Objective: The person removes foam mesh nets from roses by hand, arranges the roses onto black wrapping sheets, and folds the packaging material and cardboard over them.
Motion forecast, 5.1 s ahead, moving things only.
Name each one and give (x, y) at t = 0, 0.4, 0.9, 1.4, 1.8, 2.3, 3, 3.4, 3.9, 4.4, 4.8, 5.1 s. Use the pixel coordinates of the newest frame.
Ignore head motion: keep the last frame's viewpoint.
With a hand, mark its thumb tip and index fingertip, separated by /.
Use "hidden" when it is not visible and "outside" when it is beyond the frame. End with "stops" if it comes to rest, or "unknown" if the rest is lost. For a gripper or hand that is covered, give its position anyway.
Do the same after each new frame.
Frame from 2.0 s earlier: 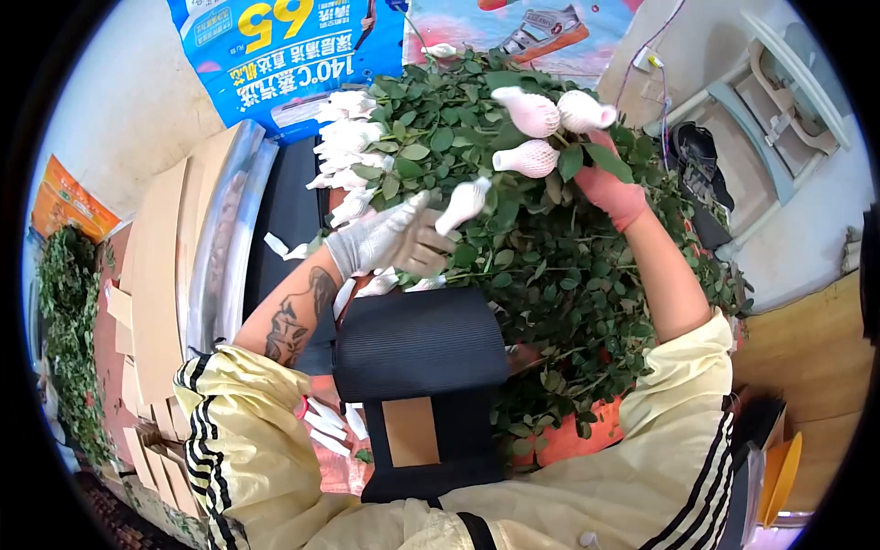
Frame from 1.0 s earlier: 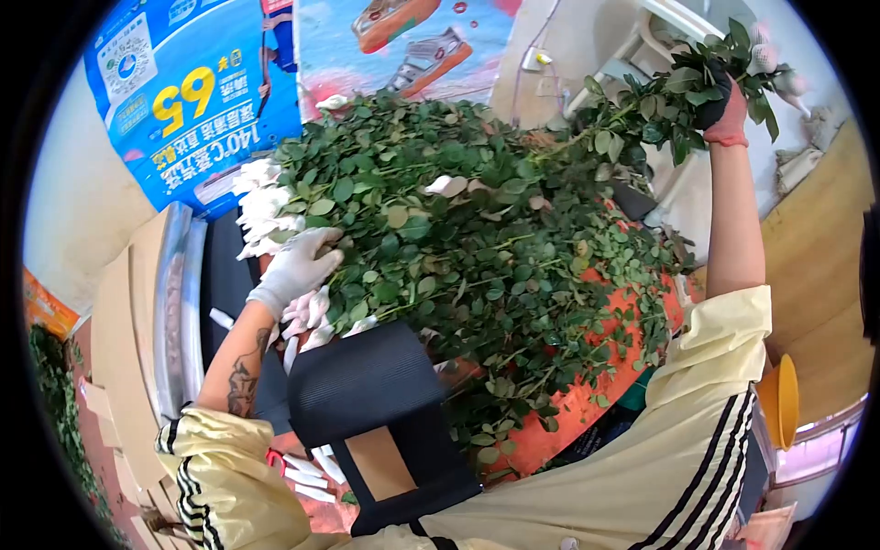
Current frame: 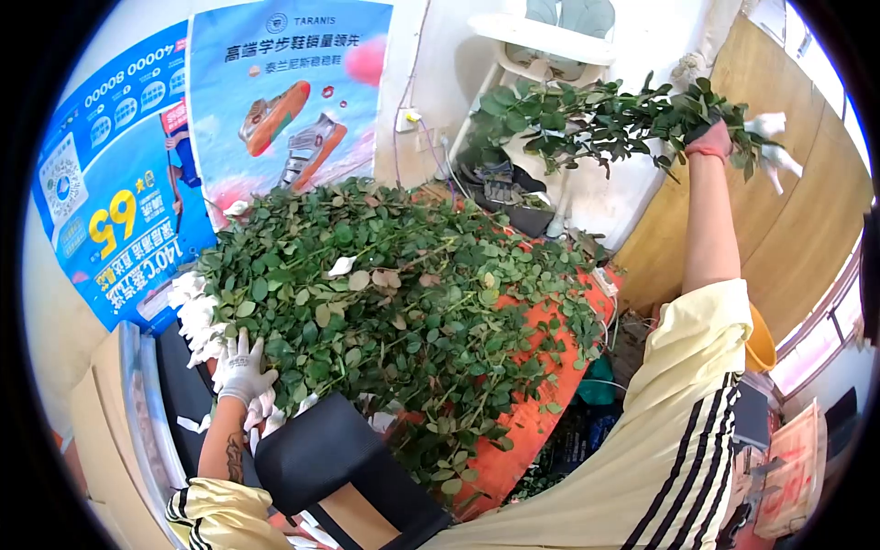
bunch of pink roses: (639, 121) (526, 101) (286, 234) (256, 288) (525, 47) (416, 492) (397, 493) (394, 489) (398, 493) (404, 491) (389, 504) (397, 499)
left hand: (274, 376)/(258, 338) (211, 322)/(206, 313) (216, 324)/(207, 314) (180, 290)/(209, 292) (220, 368)/(219, 346) (245, 525)/(241, 504) (344, 549)/(309, 516) outside/(327, 519) (344, 539)/(323, 515) (361, 547)/(341, 531) (341, 539)/(327, 522) (342, 530)/(328, 511)
right hand: (690, 109)/(699, 95) (533, 76)/(527, 57) (287, 231)/(263, 220) (280, 287)/(260, 279) (583, 3)/(580, 1) (428, 486)/(426, 484) (408, 491)/(390, 473) (411, 477)/(387, 460) (402, 479)/(373, 468) (394, 499)/(370, 479) (395, 481)/(365, 476) (391, 477)/(365, 471)

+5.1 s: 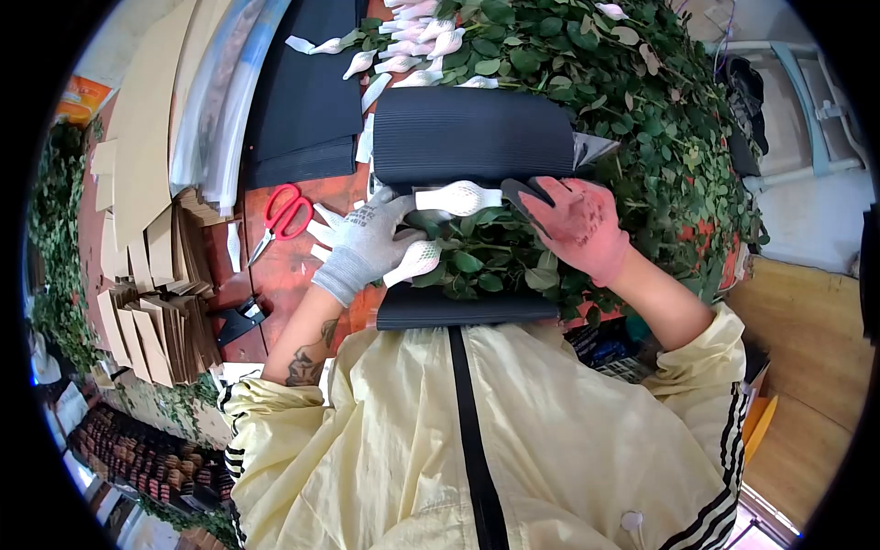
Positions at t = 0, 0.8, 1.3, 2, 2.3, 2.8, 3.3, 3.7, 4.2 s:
bunch of pink roses: (523, 247) (512, 259) (532, 247) (535, 250) (543, 242) (542, 241) (532, 245) (559, 246) (535, 251)
single pink rose: hidden hidden hidden hidden hidden (519, 244) (606, 253) (849, 293) (569, 80)
white foam mesh net: hidden hidden hidden hidden hidden (495, 240) (593, 254) (556, 180) (491, 81)
left hand: (417, 239)/(418, 206) (414, 268)/(413, 234) (432, 243)/(431, 199) (430, 249)/(435, 196) (452, 270)/(464, 208) (451, 269)/(449, 202) (452, 266)/(463, 207) (451, 269)/(465, 208) (394, 273)/(395, 236)
right hand: (542, 218)/(522, 188) (498, 222)/(482, 198) (505, 223)/(491, 195) (489, 251)/(471, 217) (495, 249)/(476, 217) (539, 271)/(528, 218) (619, 268)/(617, 215) unknown

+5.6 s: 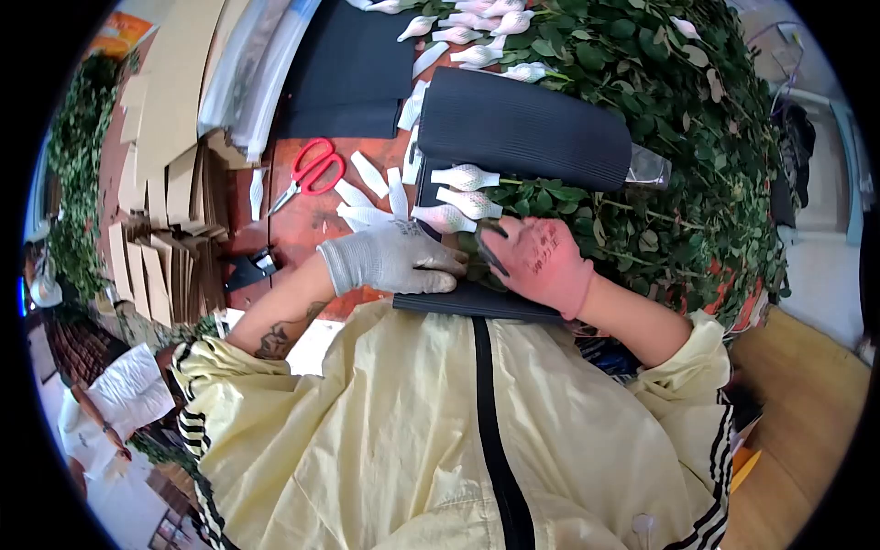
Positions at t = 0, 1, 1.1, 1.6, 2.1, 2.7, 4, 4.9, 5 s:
bunch of pink roses: (571, 227) (567, 233) (568, 235) (560, 237) (571, 239) (564, 232) (578, 237) stops
white foam mesh net: (443, 217) (456, 240) (455, 239) (449, 237) hidden hidden hidden hidden hidden
white foam mesh net: (470, 203) (470, 203) (470, 203) (470, 203) (470, 203) (470, 203) (447, 209) hidden hidden
left hand: (451, 286)/(462, 269) (427, 251)/(418, 237) (419, 251)/(408, 238) (451, 253)/(464, 240) (451, 257)/(463, 246) (449, 263)/(447, 255) (456, 231)/(476, 218) (465, 245)/(473, 223) (465, 252)/(473, 225)
right hand: (498, 265)/(495, 239) (510, 249)/(491, 226) (512, 252)/(491, 227) (509, 256)/(493, 234) (493, 283)/(490, 260) (501, 248)/(494, 213) (513, 238)/(496, 210) (509, 265)/(496, 240) (508, 276)/(503, 251)

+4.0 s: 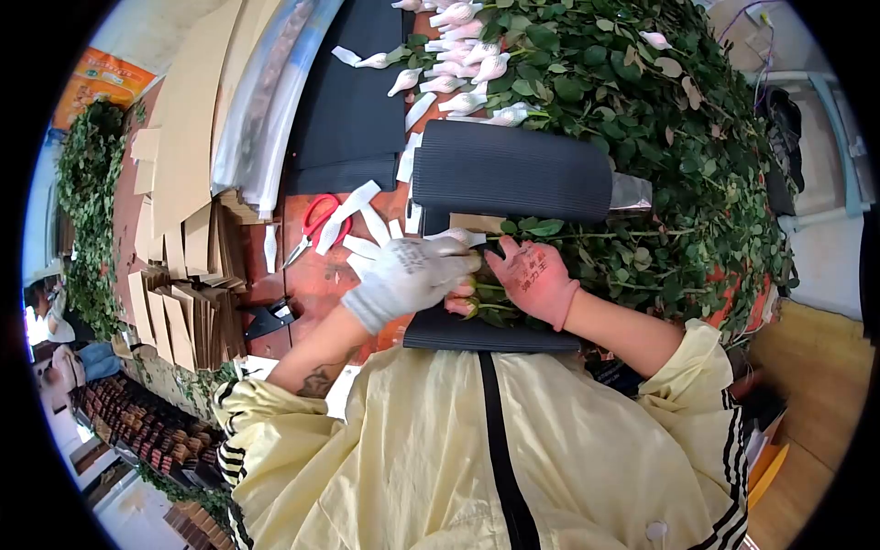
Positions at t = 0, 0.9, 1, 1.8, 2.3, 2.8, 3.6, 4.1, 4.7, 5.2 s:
bunch of pink roses: (571, 268) (575, 271) (573, 265) (576, 271) (584, 274) (543, 297) (533, 291) (562, 283) (564, 283) (549, 280)
single pink rose: (557, 121) (557, 121) (557, 121) (557, 121) (557, 121) (557, 121) (557, 121) (557, 121) (652, 100) (701, 177)
white foam mesh net: (461, 238) (461, 238) (461, 238) (461, 238) (467, 236) (468, 238) (384, 227) hidden hidden hidden
white foam mesh net: (510, 115) (510, 115) (510, 115) (510, 115) (510, 115) (510, 115) (510, 115) (510, 115) (567, 74) (421, 149)
left hand: (455, 276)/(472, 262) (465, 288)/(471, 266) (465, 293)/(471, 268) (466, 294)/(471, 282) (464, 291)/(471, 274) (447, 242)/(449, 228) (400, 239)/(401, 218) (475, 267)/(485, 234) (478, 267)/(487, 237) (424, 262)/(446, 134)
right hand: (510, 276)/(493, 251) (509, 301)/(495, 279) (508, 312)/(501, 289) (498, 266)/(488, 232) (518, 258)/(497, 228) (510, 253)/(489, 231) (505, 250)/(489, 232) (604, 154)/(592, 125) (669, 106)/(661, 99) (744, 160)/(751, 163)

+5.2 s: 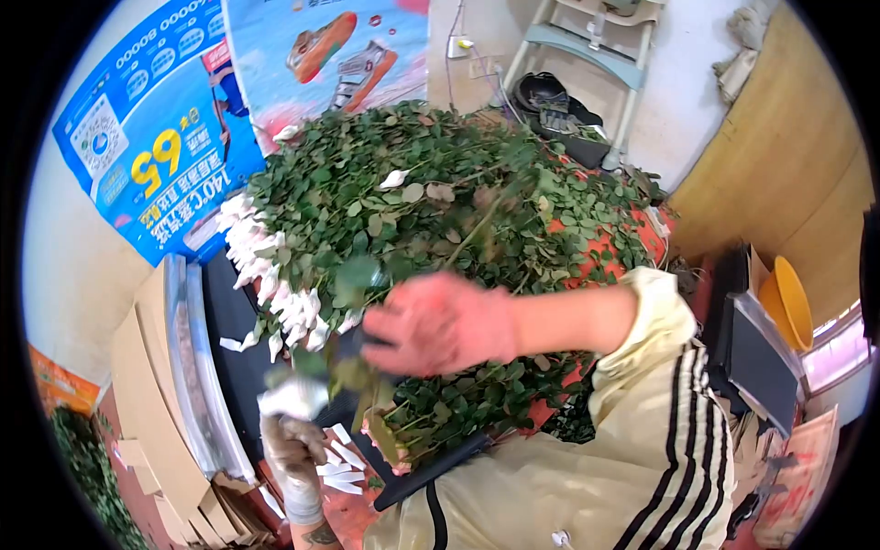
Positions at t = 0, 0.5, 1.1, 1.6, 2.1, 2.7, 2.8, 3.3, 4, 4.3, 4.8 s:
single pink rose: (406, 309) (382, 392) (408, 394) (551, 215) (400, 407) (413, 394) (416, 390) (409, 393) (413, 392) (411, 396) (402, 392)
white foam mesh net: (294, 400) (377, 386) (252, 356) stops
left hand: (293, 460)/(287, 397) (285, 452)/(301, 428) (344, 482)/(297, 431) (393, 460)/(350, 395) (407, 463)/(389, 451) (409, 462)/(384, 435) (409, 462)/(384, 435) (407, 463)/(385, 436) (406, 463)/(381, 436) (409, 466)/(384, 437) (374, 448)/(376, 433)
right hand: (394, 292)/(397, 290) (414, 417)/(373, 399) (433, 412)/(395, 408) (617, 217)/(626, 186) (394, 420)/(378, 416) (402, 409)/(384, 408) (403, 406)/(382, 404) (395, 413)/(375, 409) (390, 410)/(376, 406) (393, 413)/(379, 410) (396, 414)/(383, 408)

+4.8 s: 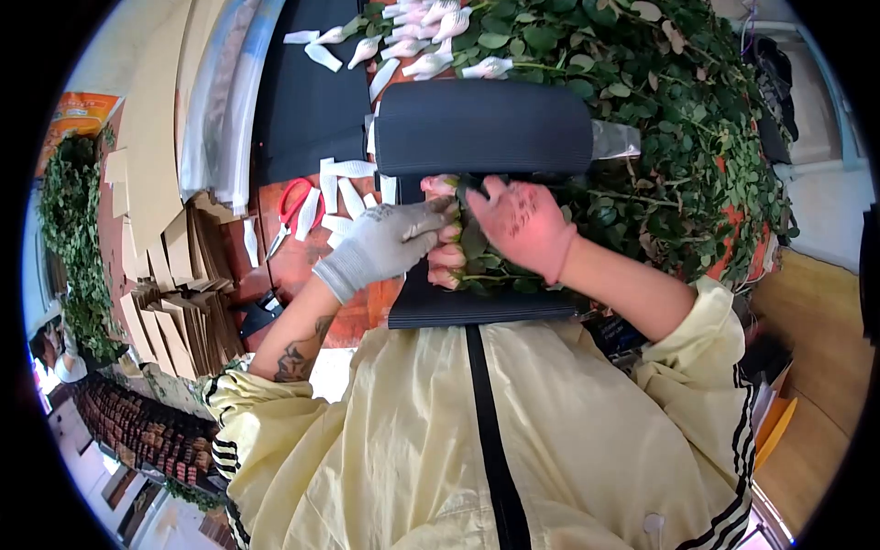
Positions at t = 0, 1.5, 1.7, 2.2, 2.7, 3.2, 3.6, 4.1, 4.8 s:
bunch of pink roses: (550, 241) (537, 227) (533, 218) (531, 224) (524, 220) (536, 224) (604, 283) stops
black corrugated wrapping sheet: (484, 162) (484, 162) (484, 162) (484, 162) (484, 162) (494, 155) (477, 236) (493, 220) (497, 199)
small brown cardboard piece: hidden hidden hidden hidden (196, 337) (196, 337) (196, 337) (196, 337) (181, 320)
left hand: (431, 238)/(443, 218) (447, 212)/(446, 201) (435, 217)/(437, 202) (444, 252)/(444, 241) (441, 275)/(443, 259) (473, 268)/(465, 211) (394, 300)/(362, 233) (398, 375)/(413, 316) (191, 331)/(165, 330)
right hand: (491, 213)/(477, 194) (477, 235)/(472, 228) (482, 241)/(483, 230) (484, 275)/(482, 258) (487, 289)/(486, 271) (554, 70)/(550, 49) (761, 282)/(722, 262) (451, 279)/(429, 248) (458, 278)/(435, 243)

